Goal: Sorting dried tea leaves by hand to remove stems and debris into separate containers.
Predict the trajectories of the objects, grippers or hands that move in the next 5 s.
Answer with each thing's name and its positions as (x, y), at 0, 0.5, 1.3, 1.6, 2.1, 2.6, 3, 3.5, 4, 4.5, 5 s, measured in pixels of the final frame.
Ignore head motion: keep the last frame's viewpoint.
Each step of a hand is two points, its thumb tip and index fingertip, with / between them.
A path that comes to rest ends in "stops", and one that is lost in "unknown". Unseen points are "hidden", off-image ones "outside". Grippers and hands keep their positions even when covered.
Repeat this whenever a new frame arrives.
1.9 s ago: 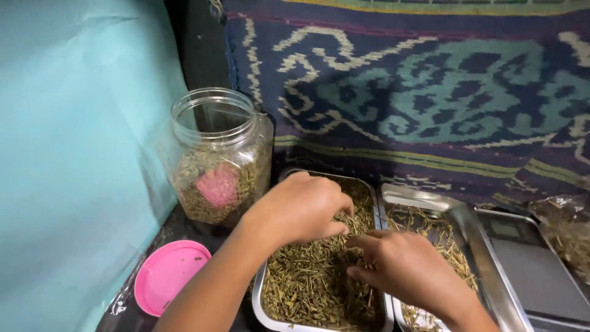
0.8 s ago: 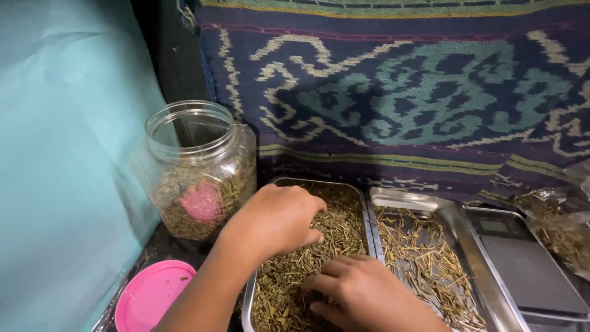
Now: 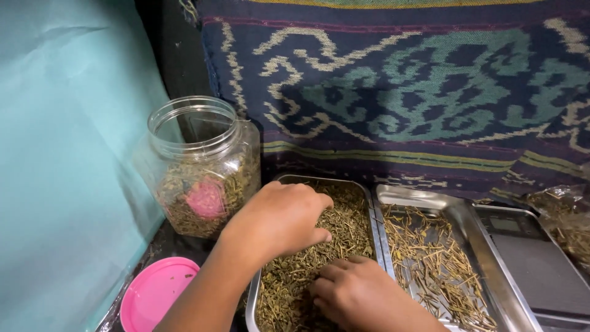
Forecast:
dried tea sprig with leaf: hidden (333, 243) (349, 225) (345, 227) (341, 227) hidden hidden hidden hidden hidden hidden
left hand: (328, 237)/(326, 208) (327, 233)/(326, 244) (336, 231)/(313, 238) (328, 229)/(311, 241) (331, 227)/(309, 238) (317, 211)/(310, 224) (228, 110)/(228, 113) (319, 185)/(323, 165) (318, 221)/(321, 182) stops
right hand: (316, 299)/(323, 292) (337, 249)/(331, 245) (356, 230)/(347, 228) (354, 229)/(353, 232) (351, 233)/(345, 223) (362, 230)/(366, 232) (353, 241)/(356, 244) (375, 230)/(379, 229) (350, 270)/(357, 255) (349, 265)/(352, 268) (374, 244)/(375, 220)

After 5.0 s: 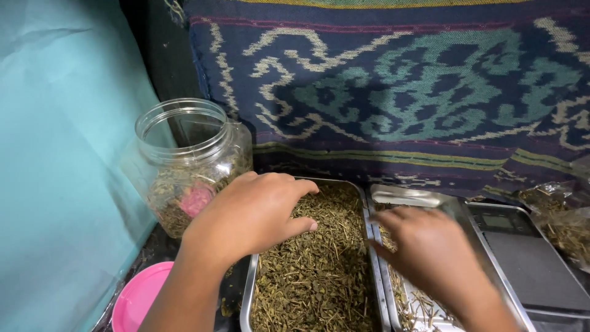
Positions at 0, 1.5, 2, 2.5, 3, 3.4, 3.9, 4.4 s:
right hand: (367, 244)/(369, 220) (355, 267)/(332, 245) (343, 264)/(351, 263) (346, 247)/(347, 245) (409, 217)/(411, 202) (333, 283)/(326, 248) (334, 273)/(335, 268) (337, 253)/(340, 251)

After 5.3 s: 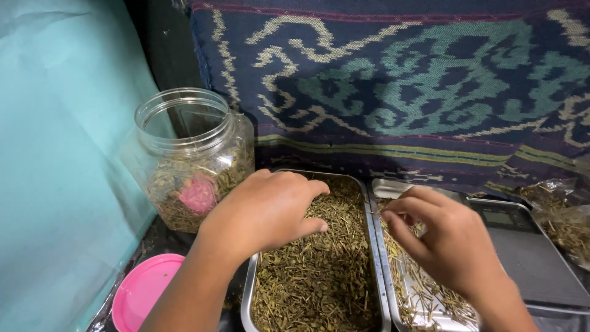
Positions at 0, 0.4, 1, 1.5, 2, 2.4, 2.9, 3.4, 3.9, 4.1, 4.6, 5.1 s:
thin dried tea stem: (379, 213) (427, 207) hidden hidden hidden hidden hidden hidden hidden hidden hidden hidden
left hand: (324, 227)/(326, 192) (323, 228)/(327, 191) (324, 229)/(329, 192) (323, 226)/(324, 191) (320, 225)/(321, 188) (320, 222)/(320, 184) (324, 226)/(324, 191) (329, 232)/(328, 195) (319, 219)/(321, 187) (313, 214)/(321, 187) (296, 206)/(308, 202) (308, 206)/(302, 198)
right hand: (384, 218)/(387, 219) (434, 210)/(439, 199) (388, 251)/(382, 218) (380, 256)/(374, 226) (370, 261)/(364, 233) (368, 271)/(359, 238) (365, 274)/(359, 241) (361, 275)/(355, 249) (337, 261)/(333, 242) (304, 257)/(298, 229) (346, 250)/(317, 247) (344, 251)/(342, 241)

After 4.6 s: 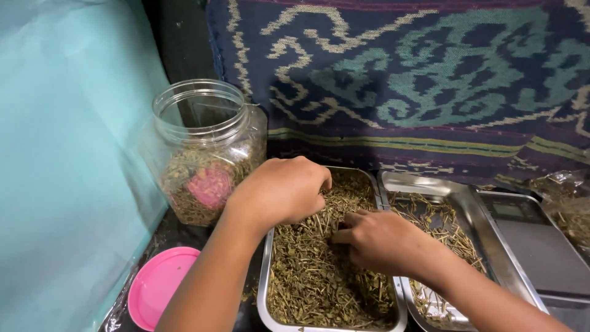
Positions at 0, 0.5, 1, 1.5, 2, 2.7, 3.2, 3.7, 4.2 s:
thin dried tea stem: hidden hidden hidden hidden hidden (408, 200) (424, 204) hidden hidden
left hand: (314, 197)/(324, 193) (325, 197)/(318, 189) (325, 195)/(319, 185) (327, 196)/(317, 184) (324, 196)/(311, 195) (338, 221)/(333, 210) (324, 216)/(316, 222) (328, 219)/(322, 228) (357, 226)/(344, 232)
right hand: (360, 242)/(330, 240) (359, 243)/(356, 233) (336, 228)/(335, 195) (343, 240)/(335, 213) (320, 237)/(322, 227) (415, 209)/(414, 203) (431, 207)/(452, 223) (418, 225)/(416, 217) (373, 235)/(375, 230)

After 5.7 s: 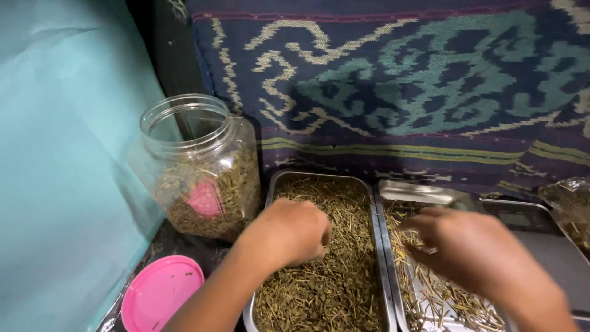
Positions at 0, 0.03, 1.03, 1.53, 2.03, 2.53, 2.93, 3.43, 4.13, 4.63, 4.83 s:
thin dried tea stem: hidden hidden hidden hidden hidden hidden (352, 247) (413, 218) hidden hidden hidden
left hand: (322, 253)/(322, 249) (325, 256)/(324, 252) (319, 240)/(318, 226) (309, 226)/(311, 214) (297, 215)/(286, 227) (338, 241)/(328, 242) (350, 251)/(336, 246) (306, 228)/(300, 235) (316, 241)/(298, 236) (306, 230)/(291, 240) (269, 182)/(273, 202)
right hand: (406, 253)/(400, 234) (396, 258)/(389, 240) (356, 277)/(366, 276) (368, 269)/(383, 276) (413, 242)/(413, 241) (358, 257)/(362, 239) (354, 249)/(358, 246) (416, 226)/(424, 222) (379, 260)/(378, 241) (372, 262)/(371, 247) (370, 264)/(371, 247)

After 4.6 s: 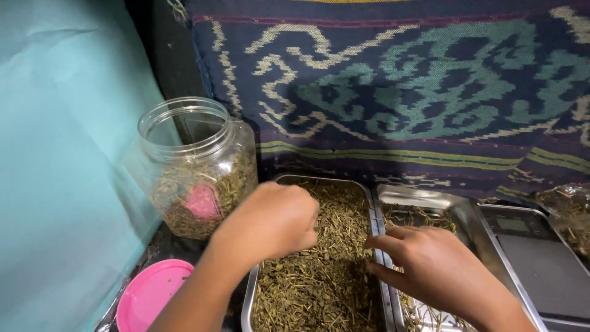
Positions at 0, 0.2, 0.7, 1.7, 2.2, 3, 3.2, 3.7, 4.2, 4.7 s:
left hand: (303, 235)/(288, 246) (267, 187)/(271, 208) (183, 124)/(184, 111) (299, 240)/(310, 196) (313, 246)/(320, 209) (304, 235)/(300, 242) (315, 239)/(300, 245) (318, 246)/(313, 239) (308, 244)/(303, 248) (313, 242)/(299, 251)
right hand: (370, 267)/(369, 252) (368, 269)/(368, 252) (363, 277)/(360, 258) (345, 298)/(322, 277) (358, 271)/(343, 244) (352, 277)/(346, 250) (351, 280)/(345, 253) (348, 284)/(342, 255) (347, 287)/(342, 258) (347, 291)/(341, 260)

